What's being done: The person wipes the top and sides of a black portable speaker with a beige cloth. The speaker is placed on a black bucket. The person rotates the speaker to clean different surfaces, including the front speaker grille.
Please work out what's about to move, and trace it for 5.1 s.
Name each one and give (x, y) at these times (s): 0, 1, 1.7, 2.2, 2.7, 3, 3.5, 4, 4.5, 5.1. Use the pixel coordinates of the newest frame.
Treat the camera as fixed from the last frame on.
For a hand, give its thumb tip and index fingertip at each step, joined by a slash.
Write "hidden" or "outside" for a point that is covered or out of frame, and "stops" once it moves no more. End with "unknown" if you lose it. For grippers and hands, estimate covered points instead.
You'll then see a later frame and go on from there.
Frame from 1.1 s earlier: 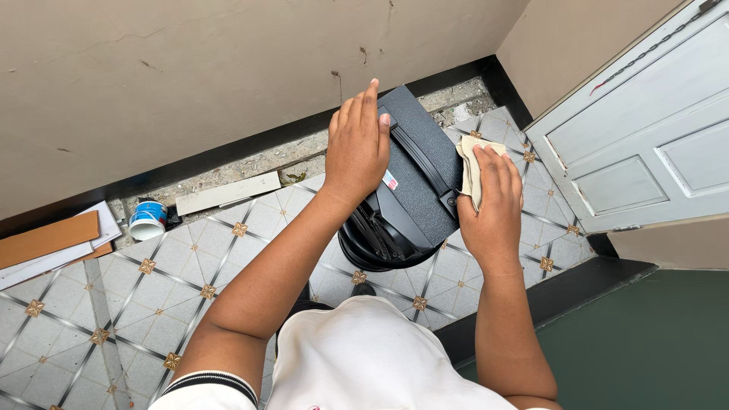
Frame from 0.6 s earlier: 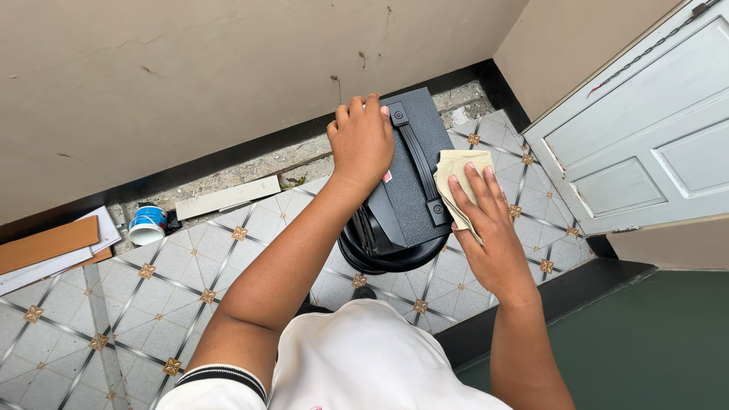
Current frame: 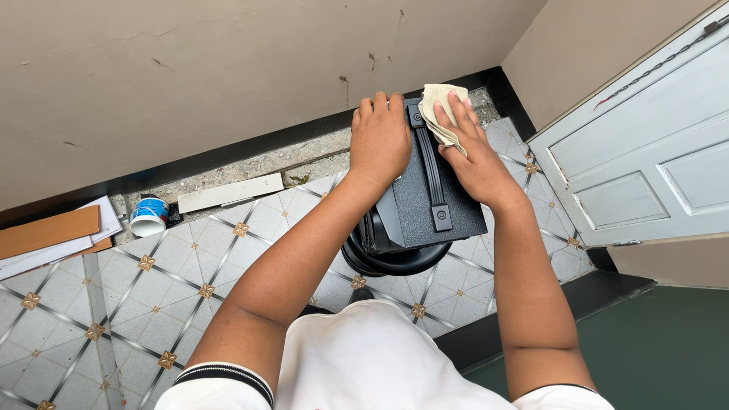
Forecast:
beige cloth: (442, 112) (470, 215) (443, 99) (440, 92) (462, 181) (477, 195) (420, 225) (430, 221) (410, 245) (404, 217)
left hand: (400, 121)/(395, 99) (403, 114)/(397, 102) (402, 117)/(397, 98) (402, 111)/(396, 98) (401, 107)/(395, 97) (401, 106)/(395, 96) (404, 104)/(399, 96) (411, 110)/(403, 98) (413, 111)/(404, 98) (419, 110)/(410, 99)
right hand: (442, 149)/(434, 104) (457, 262)/(461, 210) (443, 136)/(442, 91) (436, 128)/(437, 82) (457, 218)/(462, 172) (450, 237)/(473, 192) (387, 265)/(408, 221) (390, 252)/(417, 214) (374, 284)/(396, 235) (369, 250)/(385, 210)

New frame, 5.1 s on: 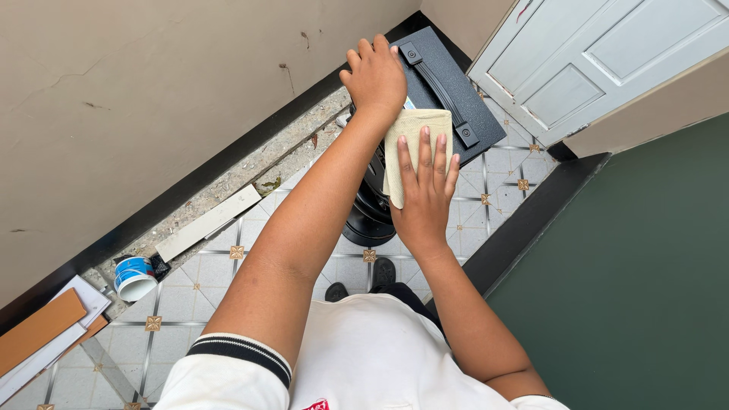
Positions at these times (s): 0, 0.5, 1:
black portable speaker: (427, 106) (432, 126) (433, 128)
beige cloth: (418, 142) (451, 175) (498, 156)
right hand: (395, 188)/(400, 139) (420, 195)/(475, 168) (489, 165)/(489, 150)

